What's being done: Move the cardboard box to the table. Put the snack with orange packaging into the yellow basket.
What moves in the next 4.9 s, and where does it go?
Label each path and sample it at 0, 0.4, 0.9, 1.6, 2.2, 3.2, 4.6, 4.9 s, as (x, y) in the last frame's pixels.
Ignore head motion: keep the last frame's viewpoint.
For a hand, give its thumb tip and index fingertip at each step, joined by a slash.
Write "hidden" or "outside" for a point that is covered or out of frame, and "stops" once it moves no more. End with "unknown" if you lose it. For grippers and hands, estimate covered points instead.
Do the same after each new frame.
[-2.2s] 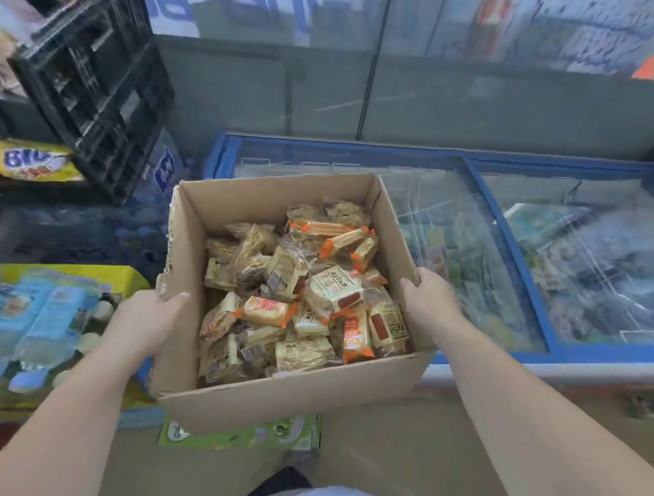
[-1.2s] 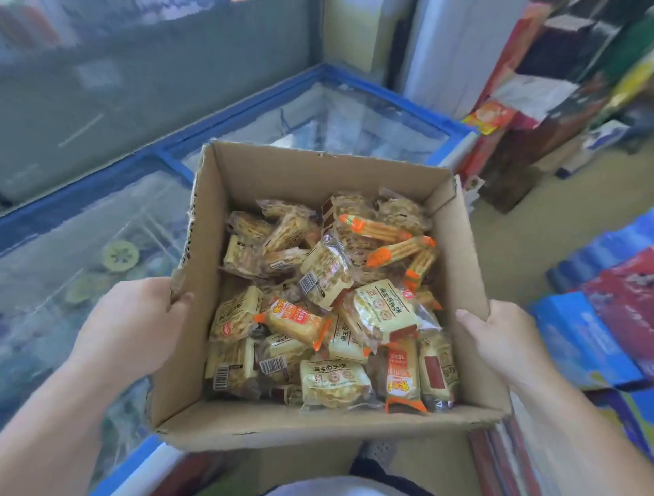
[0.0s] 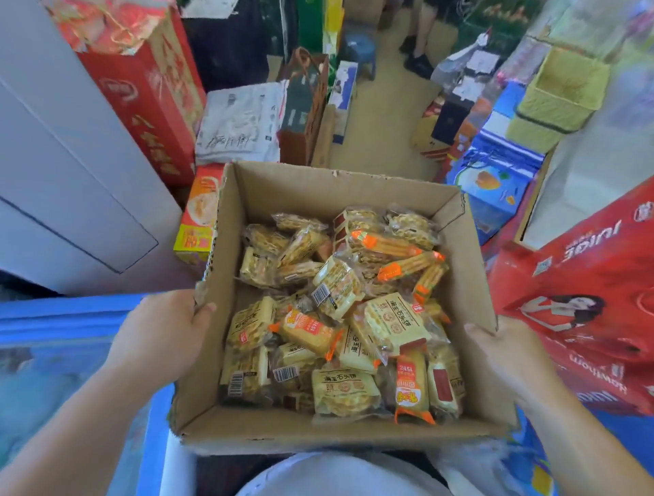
open cardboard box of snacks: (342, 307) (379, 166) (394, 71) (450, 14) (512, 11) (547, 35) (544, 46) (544, 46)
bunch of orange snack packets: (356, 356) (392, 193) (398, 87) (454, 19) (502, 9) (534, 23) stops
bunch of orange snack packets: (417, 272) (437, 134) (442, 42) outside outside (571, 36) (559, 46) (558, 42)
orange snack packet: (386, 244) (419, 103) (428, 17) outside outside (589, 21) (577, 33) (577, 33)
left hand: (205, 301)/(183, 329) (285, 142)/(275, 153) (326, 38)/(318, 41) outside outside outside (531, 0)/(538, 20) (528, 7)/(541, 9)
right hand: (466, 327)/(482, 349) (466, 179)/(474, 192) (464, 85)/(467, 96) (504, 23)/(504, 28) (538, 27)/(533, 26) (549, 21)/(540, 30) (537, 37)/(574, 31) (542, 30)/(575, 29)

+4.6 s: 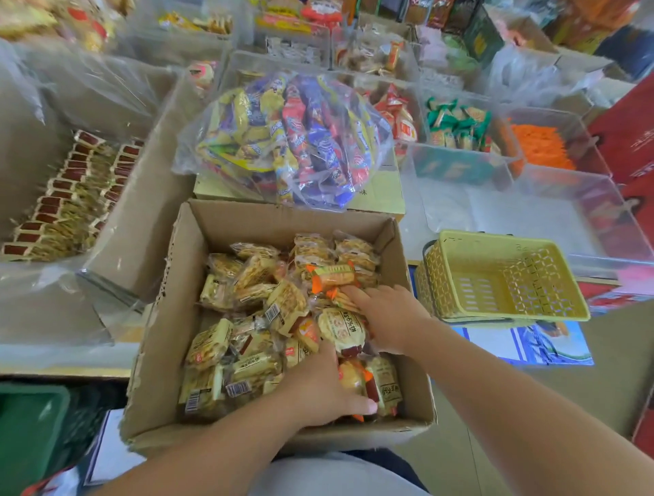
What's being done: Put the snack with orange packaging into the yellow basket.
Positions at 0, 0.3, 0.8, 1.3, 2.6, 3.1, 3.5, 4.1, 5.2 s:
bunch of orange snack packets: (337, 363) (327, 371) (259, 345) (270, 337) (456, 299) (468, 287) (469, 302) stops
bunch of orange snack packets: (344, 300) (345, 303) (338, 305) (430, 337) (470, 294) (474, 289) stops
orange snack packet: (331, 275) (331, 275) (331, 275) (331, 275) (331, 275) (331, 275) (331, 275) (331, 275) (321, 310)
left hand: (377, 404)/(341, 361) (332, 404)/(326, 368) (270, 373)/(269, 347) (270, 366)/(272, 318) (493, 315)/(490, 283) (486, 303)/(486, 282) (514, 288)/(504, 269) (268, 353)/(224, 330) (278, 379)/(254, 350)
right hand: (368, 346)/(344, 284) (359, 342)/(340, 284) (337, 345)/(337, 289) (419, 346)/(420, 317) (488, 317)/(479, 275) (542, 311)/(535, 296) (538, 308)/(535, 299) (400, 339)/(381, 318) (296, 326)/(314, 278)

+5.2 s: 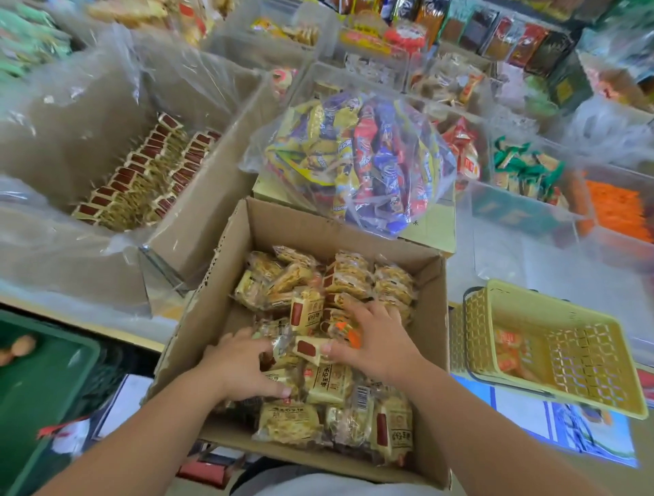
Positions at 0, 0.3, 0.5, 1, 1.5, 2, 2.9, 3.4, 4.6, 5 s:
orange snack packet: (347, 331) (353, 364) (368, 354) (400, 341) (395, 342) (396, 341) (396, 342) (397, 342) (409, 335) (404, 338)
bunch of orange snack packets: hidden hidden hidden (319, 292) (319, 298) (309, 286) hidden hidden (338, 287) (318, 269)
left hand: (292, 392)/(273, 354) (327, 288)/(317, 258) (328, 309)/(317, 268) (281, 326)/(305, 295) (321, 280)/(305, 286) (319, 300)/(301, 295) (321, 274)/(324, 286) (330, 295)/(334, 300) (366, 283)/(357, 266) (333, 279)/(322, 248)
right hand: (322, 345)/(347, 298) (340, 373)/(347, 326) (358, 354)/(357, 327) (395, 334)/(398, 329) (394, 339)/(397, 334) (397, 335)/(400, 333) (395, 334)/(399, 335) (395, 334)/(400, 333) (407, 333)/(413, 291) (403, 341)/(398, 311)

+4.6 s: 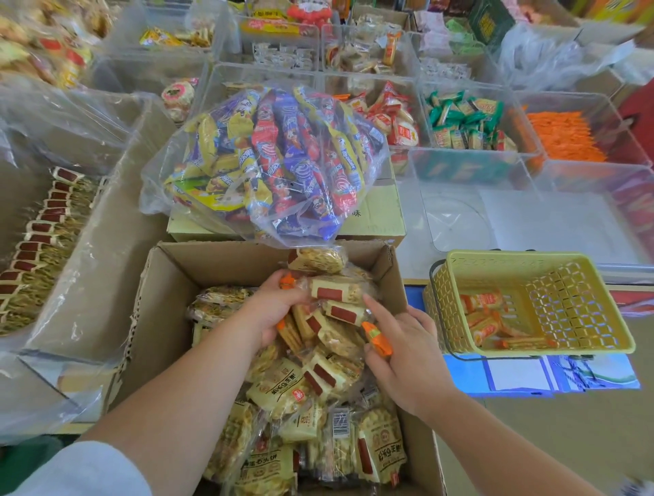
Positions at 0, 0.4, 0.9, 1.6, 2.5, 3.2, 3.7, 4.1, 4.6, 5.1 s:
orange snack packet: (377, 340) (374, 345) (409, 342) (537, 286) hidden hidden hidden hidden hidden hidden
bunch of orange snack packets: (292, 307) (256, 301) (222, 318) (454, 313) (489, 318) stops
bunch of orange snack packets: hidden hidden hidden hidden hidden (258, 338) (237, 331) (219, 324) (195, 316) (121, 331)
left hand: (318, 297)/(308, 278) (273, 309)/(253, 278) (250, 326)/(211, 289) (492, 316)/(485, 282) (514, 339)/(488, 317) (294, 420)/(272, 379) (278, 325)/(253, 317) (287, 334)/(269, 333) (216, 352)/(209, 316) (194, 350)/(130, 294)
right hand: (368, 344)/(364, 295) (367, 353)/(355, 321) (393, 342)/(375, 321) (519, 294)/(515, 274) (506, 324)/(493, 308) (301, 304)/(334, 273) (292, 353)/(307, 310) (300, 430)/(305, 367) (292, 381)/(312, 317) (199, 461)/(206, 366)

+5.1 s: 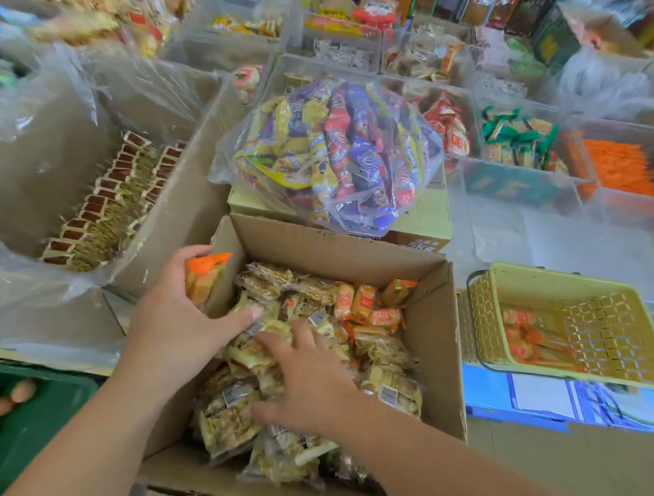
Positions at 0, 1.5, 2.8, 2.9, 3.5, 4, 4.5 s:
bunch of orange snack packets: (204, 278) (343, 336) (327, 313) (327, 311) (320, 303) (332, 311) (509, 353)
bunch of orange snack packets: (370, 305) (360, 299) (351, 300) (350, 300) (355, 293) (382, 280) (553, 323)
left hand: (264, 307)/(214, 247) (345, 348)/(338, 326) (336, 322)/(321, 315) (337, 321)/(321, 314) (337, 295)/(333, 290) (350, 300)/(348, 294) (558, 357)/(539, 323)
right hand: (244, 414)/(255, 330) (349, 338)/(362, 284) (345, 319)/(347, 282) (345, 317)/(350, 280) (350, 305)/(358, 271) (383, 309)/(392, 252) (581, 366)/(587, 297)

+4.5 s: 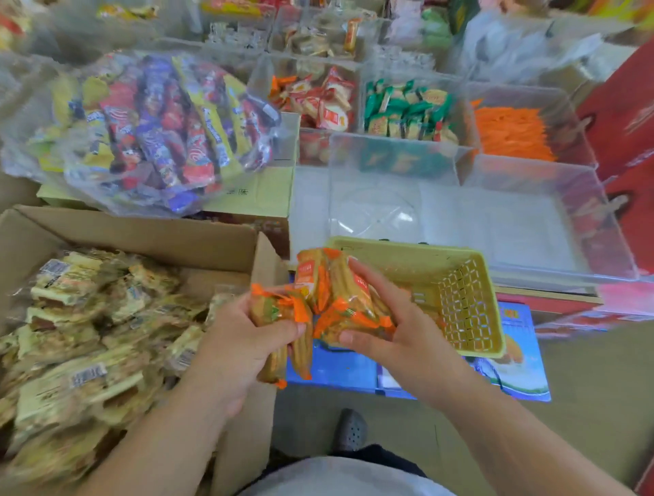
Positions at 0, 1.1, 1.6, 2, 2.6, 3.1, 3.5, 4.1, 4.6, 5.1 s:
bunch of orange snack packets: (282, 329) (358, 299) stops
bunch of orange snack packets: (342, 295) (408, 304) (394, 305) stops
beige cracker packet with barcode: hidden hidden (169, 352) (202, 327) (204, 325) (205, 336) (198, 342) (179, 339) (170, 302) (232, 288)
beige cracker packet: hidden hidden hidden (143, 338) (151, 326) (157, 317) (162, 309) (66, 308) (46, 302) (46, 302)
left hand: (304, 330)/(302, 295) (332, 312)/(327, 284) (149, 416)/(151, 339) (107, 362)/(105, 316) (112, 364)/(142, 320) (178, 361)/(197, 322) (145, 319)/(156, 294) (41, 336)/(28, 279) (94, 331)/(95, 307) (167, 342)/(187, 310)
right hand: (337, 338)/(349, 263) (379, 312)/(379, 282) (130, 382)/(174, 316) (154, 350)/(228, 315) (164, 353)/(228, 308) (174, 365)/(227, 331) (170, 381)/(219, 325) (156, 370)/(203, 322) (170, 324)/(180, 276) (206, 314)/(231, 269)

